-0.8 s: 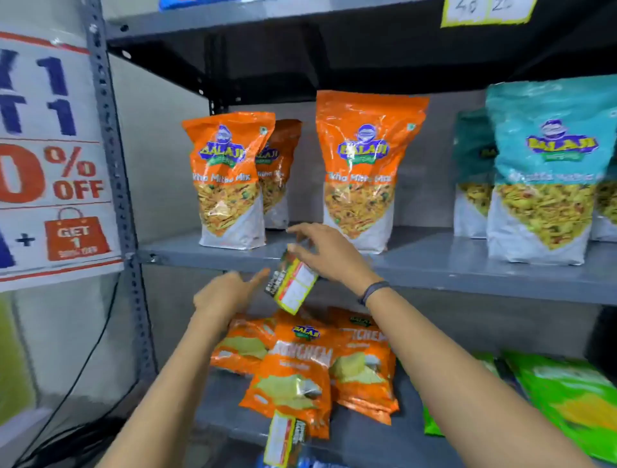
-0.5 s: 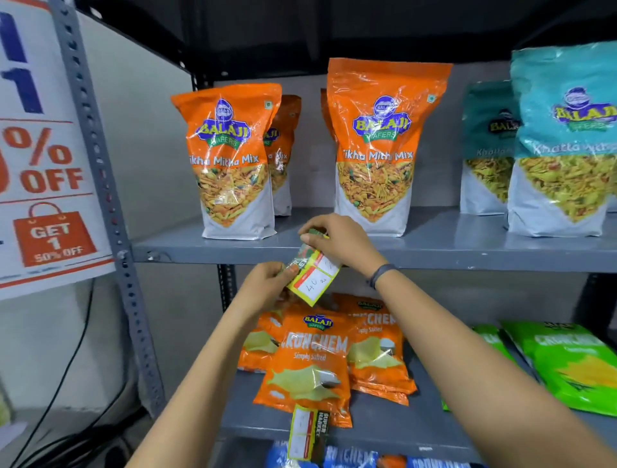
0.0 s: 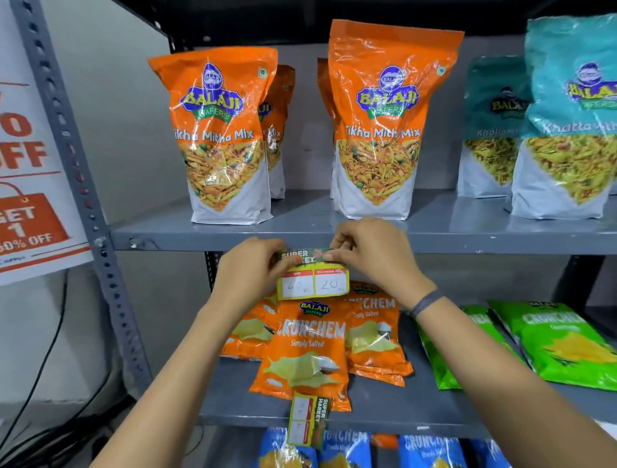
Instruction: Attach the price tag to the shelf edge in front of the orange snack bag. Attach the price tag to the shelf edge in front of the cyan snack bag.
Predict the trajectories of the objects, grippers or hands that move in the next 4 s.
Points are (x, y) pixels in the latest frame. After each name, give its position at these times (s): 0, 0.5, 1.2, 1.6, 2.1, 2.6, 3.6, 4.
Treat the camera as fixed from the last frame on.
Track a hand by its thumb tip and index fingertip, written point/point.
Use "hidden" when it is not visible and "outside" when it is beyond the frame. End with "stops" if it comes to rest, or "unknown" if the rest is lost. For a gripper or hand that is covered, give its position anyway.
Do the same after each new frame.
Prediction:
yellow supermarket price tag: (312, 275) (311, 256) (310, 252) hidden hidden hidden hidden hidden
left hand: (300, 250)/(283, 259) (298, 235)/(277, 252) (363, 235)/(351, 231) outside outside outside outside outside
right hand: (321, 255)/(335, 252) (321, 237)/(336, 242) (420, 220)/(423, 211) outside outside outside outside outside

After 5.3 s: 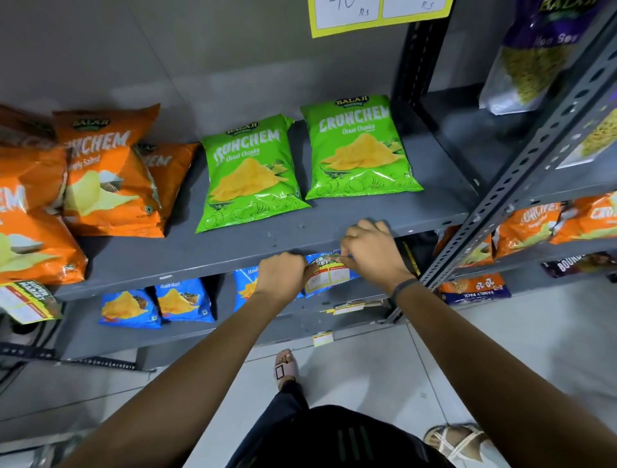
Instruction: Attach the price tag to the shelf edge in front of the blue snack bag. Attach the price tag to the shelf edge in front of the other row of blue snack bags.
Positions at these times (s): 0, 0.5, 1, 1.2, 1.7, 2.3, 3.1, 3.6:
yellow supermarket price tag: (326, 273) (323, 256) (330, 247) (309, 258) stops
yellow supermarket price tag: (29, 301) (29, 301) (29, 301) (29, 301) (29, 301) (43, 307) (70, 327) (66, 311)
left hand: (316, 261)/(296, 268) (299, 250)/(288, 258) (319, 245)/(301, 260) (290, 250)/(266, 271) (42, 348)/(53, 358) (42, 279)/(26, 262) (49, 315)/(43, 317) (32, 311)/(29, 319)
right hand: (337, 257)/(346, 254) (338, 249)/(349, 250) (338, 247)/(345, 239) (321, 252)/(326, 243) (112, 290)/(123, 294) (50, 309)/(39, 310) (74, 312)/(94, 310) (84, 299)/(94, 304)

